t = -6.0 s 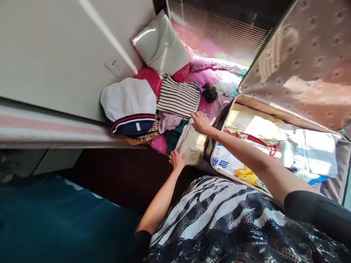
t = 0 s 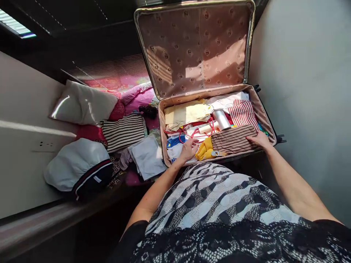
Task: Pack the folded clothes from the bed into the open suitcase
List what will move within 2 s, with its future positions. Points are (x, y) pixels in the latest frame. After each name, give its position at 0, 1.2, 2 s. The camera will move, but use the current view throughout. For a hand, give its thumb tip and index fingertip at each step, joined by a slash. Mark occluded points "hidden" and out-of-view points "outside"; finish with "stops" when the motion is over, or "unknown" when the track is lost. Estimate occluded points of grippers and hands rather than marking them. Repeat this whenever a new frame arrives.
brown striped garment: hidden (235, 146) (220, 145)
bright yellow garment: (205, 150) (205, 150) (228, 133)
left hand: (197, 146)/(199, 142) (223, 146)/(223, 142) (215, 151)/(207, 139)

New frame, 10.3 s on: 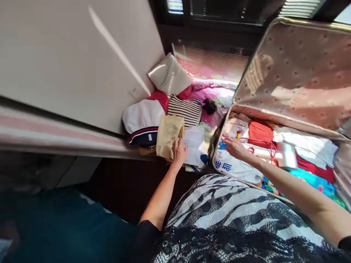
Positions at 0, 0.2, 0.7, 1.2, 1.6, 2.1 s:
silver hair dryer with red cord: (285, 156) (285, 156) (288, 157) (310, 168) (345, 129) (219, 84)
left hand: (189, 147)/(187, 139) (229, 155)/(233, 145) (259, 164)/(265, 155) (272, 163)/(274, 160) (280, 137)/(275, 128) (208, 99)/(204, 94)

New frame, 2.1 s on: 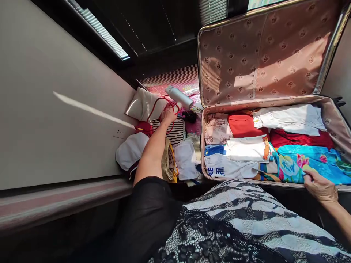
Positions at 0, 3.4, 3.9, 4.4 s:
turquoise floral garment: (310, 165) hidden (333, 157) (337, 159)
plain white folded garment: (291, 119) (329, 161) outside outside
left hand: (178, 114)/(174, 110) (321, 160)/(312, 160) (262, 147)/(257, 148) (254, 159)/(255, 148)
right hand: (302, 175)/(299, 173) (296, 168)/(294, 156) (333, 160)/(339, 155) (336, 161)/(339, 153)

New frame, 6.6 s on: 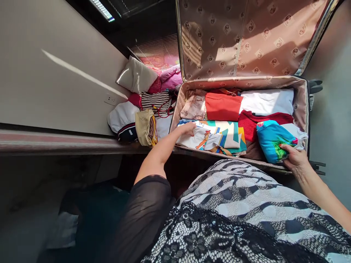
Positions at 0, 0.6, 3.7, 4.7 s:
turquoise floral garment: (275, 140) (273, 141) (148, 120) (148, 120)
plain white folded garment: (297, 136) (294, 135) hidden (140, 124)
white shirt with colorful print: (207, 123) (196, 139) hidden hidden
teal, orange and white patterned garment: (230, 137) (230, 137) (230, 137) (215, 135)
right hand: (276, 145)/(283, 140) (274, 146)/(281, 139) (155, 137)/(149, 133) (233, 141)/(237, 141)

